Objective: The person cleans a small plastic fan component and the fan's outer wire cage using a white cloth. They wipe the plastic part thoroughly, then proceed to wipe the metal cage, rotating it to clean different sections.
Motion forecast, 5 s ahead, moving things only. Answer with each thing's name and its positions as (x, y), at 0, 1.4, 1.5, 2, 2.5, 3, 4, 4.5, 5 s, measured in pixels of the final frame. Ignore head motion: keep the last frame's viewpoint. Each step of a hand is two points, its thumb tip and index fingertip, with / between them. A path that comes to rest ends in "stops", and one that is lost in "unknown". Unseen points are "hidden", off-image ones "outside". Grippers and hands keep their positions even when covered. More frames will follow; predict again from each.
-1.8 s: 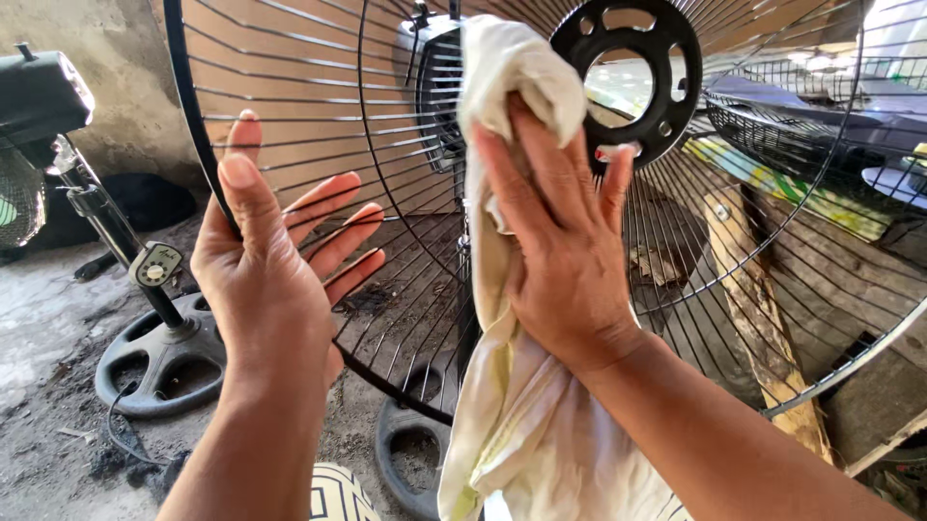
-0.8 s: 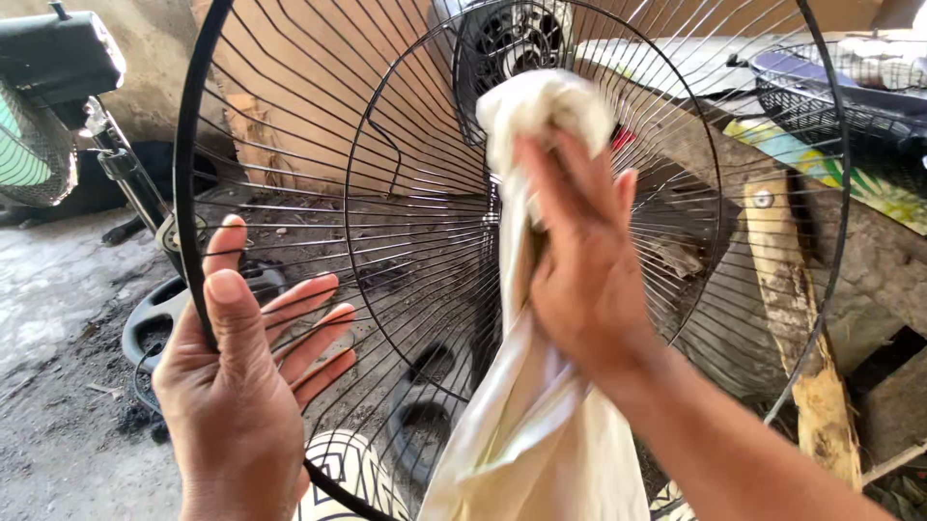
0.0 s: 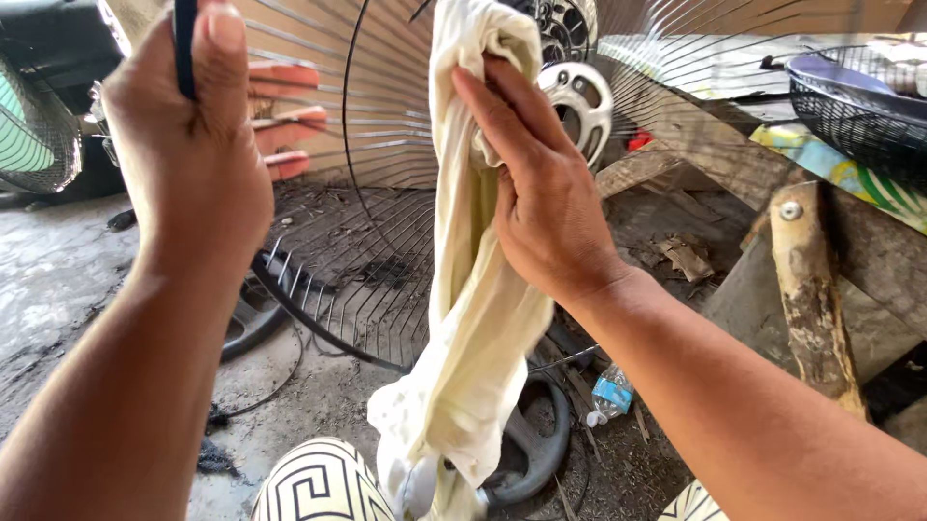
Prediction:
black wire fan cage: (536, 116) (535, 86) (534, 82) (519, 88) (516, 72) (527, 66) (558, 103) (447, 111) (548, 125)
white cloth with yellow print: (471, 260) (626, 260) (646, 246) (569, 242) (590, 192) (626, 224) (450, 282) (492, 286) (529, 291)
left hand: (228, 18)/(261, 21) outside outside/(302, 8) outside outside outside outside/(344, 12) (72, 226)/(210, 192) (148, 300)/(265, 264)
right hand: (506, 140)/(453, 71) (713, 108)/(683, 88) (723, 66)/(695, 49) (657, 88)/(650, 87) (700, 55)/(698, 53) outside (409, 38)/outside unknown

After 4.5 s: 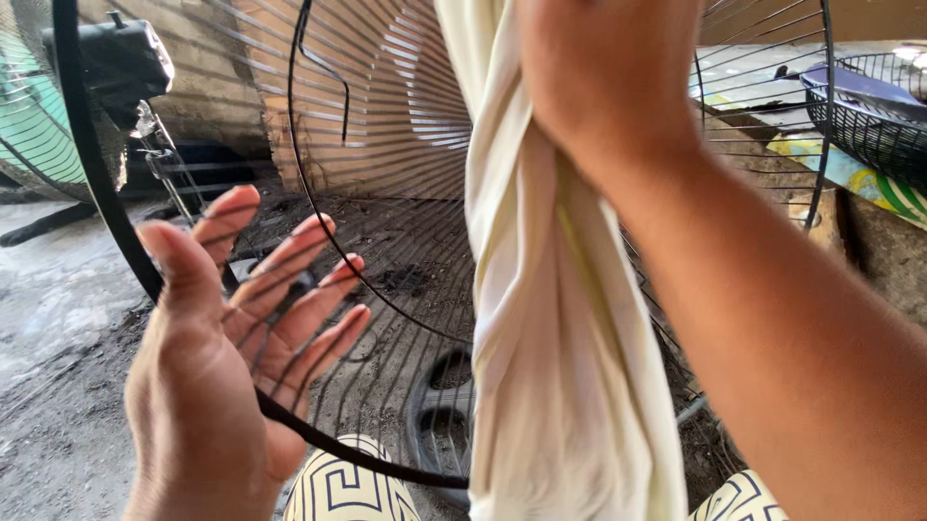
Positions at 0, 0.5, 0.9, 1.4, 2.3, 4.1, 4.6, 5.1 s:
black wire fan cage: (463, 130) (557, 142) (541, 151) (511, 91) (511, 150) (511, 173) (521, 172) (537, 168)
white cloth with yellow print: (506, 291) (541, 296) (383, 301) (353, 265) (667, 248) (731, 261) (537, 329) (438, 292)
left hand: (146, 233)/(252, 205) (202, 298)/(298, 269) (188, 319)/(288, 284) (170, 253)/(309, 212) (221, 290)/(302, 263) (216, 298)/(307, 262) (228, 301)/(311, 267) (226, 302)/(313, 271)

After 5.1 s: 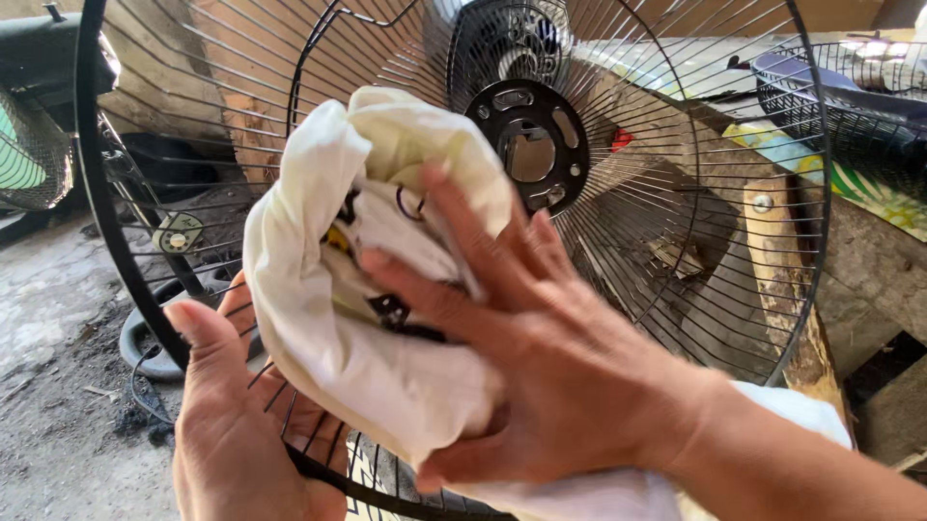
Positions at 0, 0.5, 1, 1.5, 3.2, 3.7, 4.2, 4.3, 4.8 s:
black wire fan cage: (500, 159) (485, 137) (474, 155) (526, 165) (505, 179) (477, 178) (502, 172) (502, 171) (519, 180)
white cloth with yellow print: (398, 289) (468, 252) (611, 270) (440, 245) hidden (621, 311) (575, 345) (575, 345) (506, 281)
left hand: (172, 309)/(272, 273) (167, 275)/(268, 233) (170, 284)/(268, 238) (211, 287)/(292, 257) (188, 295)/(288, 256) (130, 295)/(239, 265) (146, 285)/(253, 254) (148, 287)/(258, 251) (171, 296)/(281, 253)
right hand: (434, 471)/(376, 271) (454, 204)/(377, 182) (558, 96)/(520, 13) (347, 373)/(315, 270) unknown

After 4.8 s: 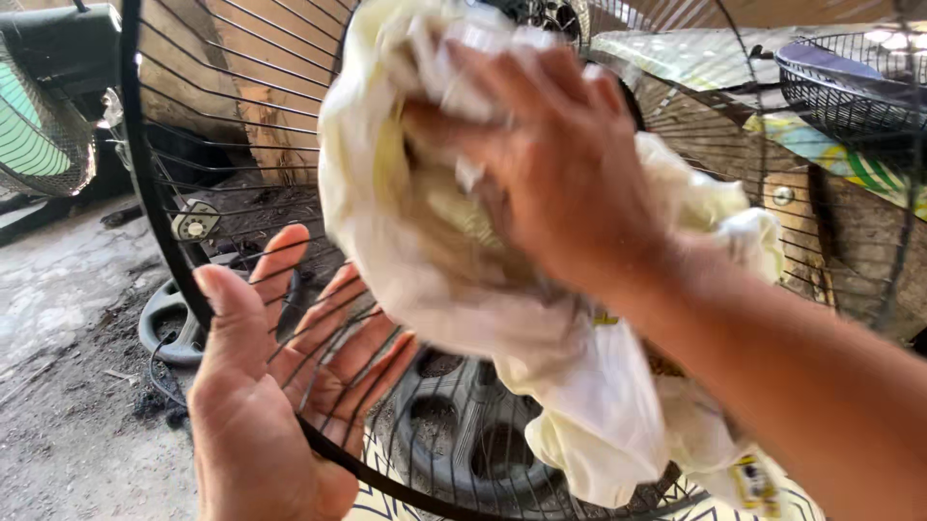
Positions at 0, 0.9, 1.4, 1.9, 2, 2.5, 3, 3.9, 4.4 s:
black wire fan cage: (536, 166) (585, 165) (553, 182) (571, 193) (571, 192) (618, 186) (597, 242) (649, 293) (625, 295)
white cloth with yellow print: (521, 268) (482, 271) (536, 265) (549, 277) (519, 278) (515, 280) (570, 271) (529, 380) (541, 410)
left hand: (198, 274)/(301, 237) (214, 263)/(310, 239) (207, 244)/(321, 209) (221, 246)/(327, 215) (221, 247)/(328, 217) (240, 247)/(341, 222) (247, 297)/(334, 280) (322, 352)/(384, 347) (302, 342)/(364, 345)
right hand: (438, 176)/(419, 123) (378, 230)/(300, 196) (512, 32)/(513, 22) (478, 55)/(467, 7) (422, 120)/(358, 43) (420, 135)/(355, 71) (548, 56)/(535, 5) (426, 267)/(418, 146) (482, 303)/(478, 188)

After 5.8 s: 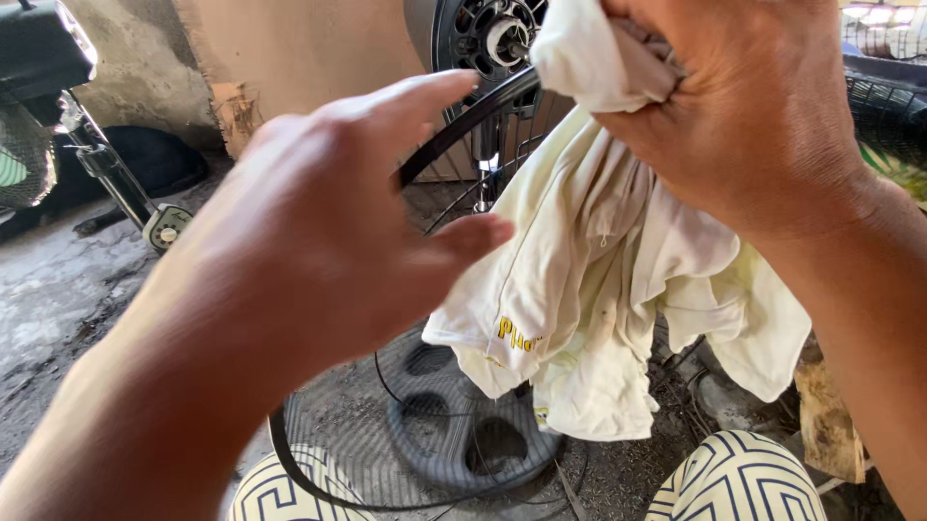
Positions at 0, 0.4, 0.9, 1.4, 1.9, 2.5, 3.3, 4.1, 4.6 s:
black wire fan cage: (485, 304) (515, 317) (511, 313) (497, 261) (515, 254) (526, 211) (513, 157) (567, 225) (477, 339)
white cloth with yellow print: (608, 246) (612, 250) (625, 261) (665, 211) (678, 202) (731, 119) (717, 154) (745, 170) (645, 221)
left hand: (495, 227)/(443, 75) (543, 124)/(558, 100) (487, 157)/(506, 84) (457, 107)/(474, 11) (434, 139)/(449, 44) (493, 84)/outside outside (540, 133)/outside (484, 91)/outside
right hand: (587, 103)/(607, 58) (581, 110)/(619, 65) (654, 115)/(696, 47) (733, 53)/(770, 5) (746, 38)/outside outside outside outside outside

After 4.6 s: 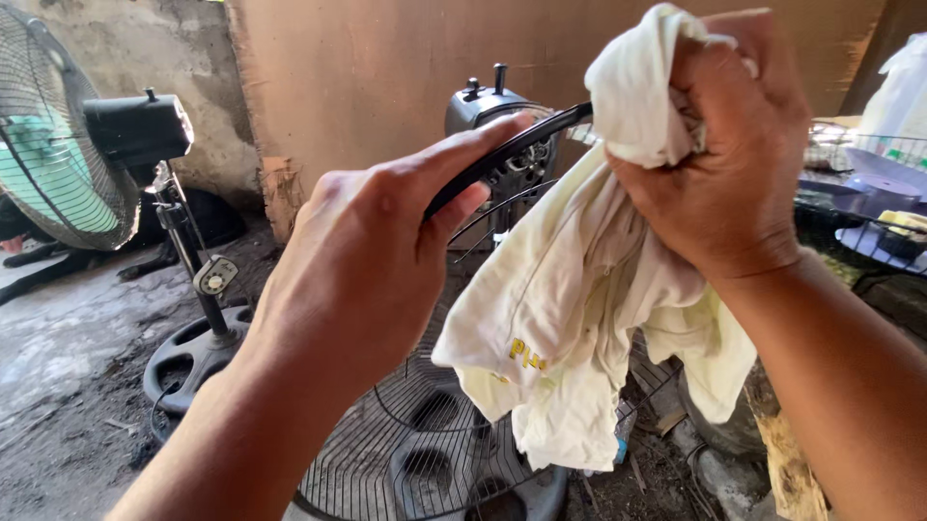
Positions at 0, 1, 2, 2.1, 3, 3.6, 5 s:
black wire fan cage: (478, 333) (465, 401) (501, 399) (502, 382) (492, 341) (535, 383) (504, 373)
white cloth with yellow print: (594, 268) (596, 345) (692, 330) (691, 305) (669, 293) (595, 358) (615, 319)
left hand: (487, 187)/(521, 116) (444, 267)/(469, 179) (436, 306)/(441, 227) (451, 296)/(445, 201) (474, 222)/(492, 127) (504, 243)/(517, 153) (496, 214)/(504, 128)
right hand: (640, 128)/(657, 95) (602, 202)/(637, 137) (705, 160)/(748, 125) (716, 138)/(762, 109) (718, 138)/(743, 104) (602, 187)/(622, 137) (640, 167)/(672, 129)

